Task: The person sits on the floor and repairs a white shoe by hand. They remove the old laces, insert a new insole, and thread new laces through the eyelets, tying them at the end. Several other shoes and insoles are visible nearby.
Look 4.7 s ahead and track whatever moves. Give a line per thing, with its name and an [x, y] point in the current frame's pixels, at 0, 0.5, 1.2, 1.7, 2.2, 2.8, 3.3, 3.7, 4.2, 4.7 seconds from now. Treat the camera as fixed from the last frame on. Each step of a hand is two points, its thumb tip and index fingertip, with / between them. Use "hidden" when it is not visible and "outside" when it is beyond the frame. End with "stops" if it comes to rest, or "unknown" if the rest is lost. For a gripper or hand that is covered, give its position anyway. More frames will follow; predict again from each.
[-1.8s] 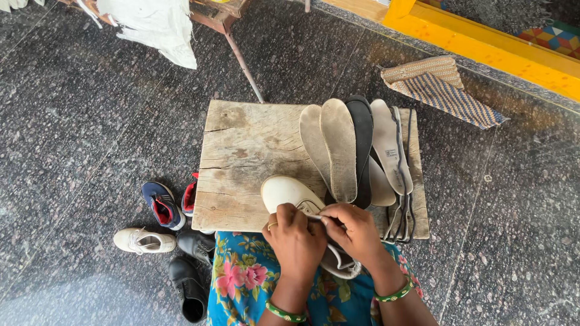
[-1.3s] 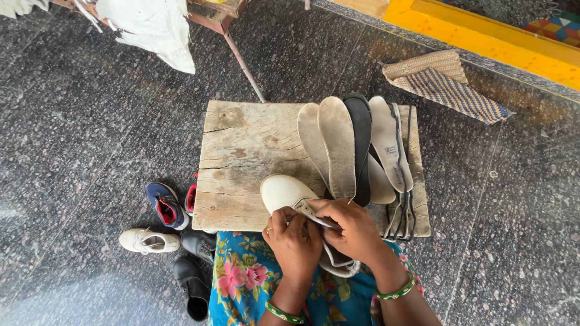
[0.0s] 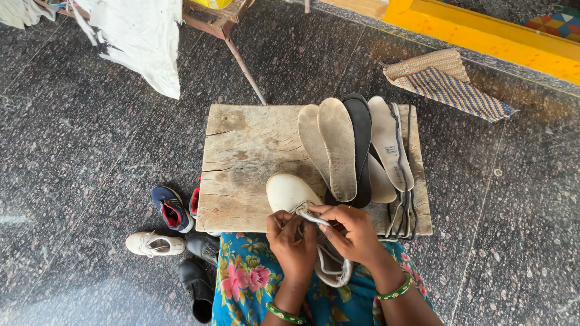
white shoelace: [306, 213] [307, 214] [303, 211] [365, 208] [344, 203] [333, 216] [338, 219] [341, 221] [357, 243] [341, 216]
left hand: [307, 222]/[301, 219] [306, 223]/[300, 219] [307, 221]/[303, 217] [302, 220]/[302, 221] [299, 216]/[299, 208] [316, 230]/[316, 197] [307, 218]/[311, 192] [299, 217]/[311, 194] [300, 212]/[312, 188] [295, 215]/[312, 193]
right hand: [322, 225]/[323, 219] [323, 226]/[323, 219] [310, 209]/[307, 205] [542, 219]/[531, 217] [393, 199]/[394, 192] [340, 210]/[334, 203] [334, 242]/[346, 221] [356, 259]/[364, 259] outside [331, 240]/[335, 232]

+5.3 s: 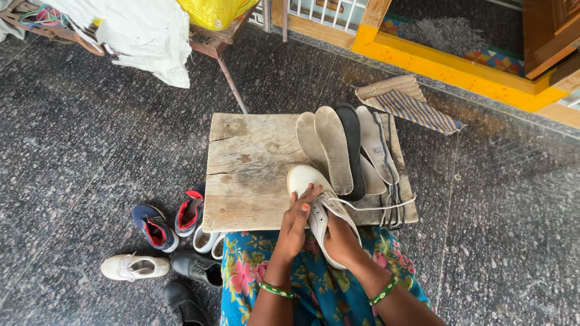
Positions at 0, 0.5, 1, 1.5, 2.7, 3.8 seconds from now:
white shoe: [323, 213] [323, 212] [323, 211] [323, 212] [329, 207] [312, 220]
white shoelace: [346, 203] [346, 203] [346, 203] [346, 203] [330, 212] [307, 211]
left hand: [305, 203]/[321, 190] [305, 203]/[324, 193] [306, 204]/[324, 194] [314, 208]/[316, 200] [296, 252]/[304, 240] [294, 219]/[297, 211]
right hand: [322, 226]/[322, 205] [320, 214]/[319, 206] [318, 215]/[318, 207] [318, 217]/[318, 211] [329, 265]/[319, 258] [315, 210]/[314, 201]

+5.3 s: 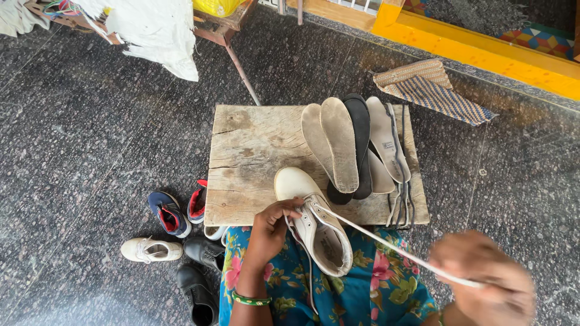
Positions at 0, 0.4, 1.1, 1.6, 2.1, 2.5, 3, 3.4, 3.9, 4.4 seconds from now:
white shoelace: [344, 221] [346, 212] [313, 209] [308, 208] [312, 207] stops
left hand: [285, 220]/[299, 217] [314, 233]/[299, 219] [306, 231]/[296, 215] stops
right hand: [481, 287]/[461, 278] [475, 281]/[465, 276] [314, 223]/[312, 216] [314, 225]/[313, 219] [310, 225]/[312, 217] [311, 230]/[310, 219] [314, 223]/[313, 215] [311, 225]/[311, 213] stops

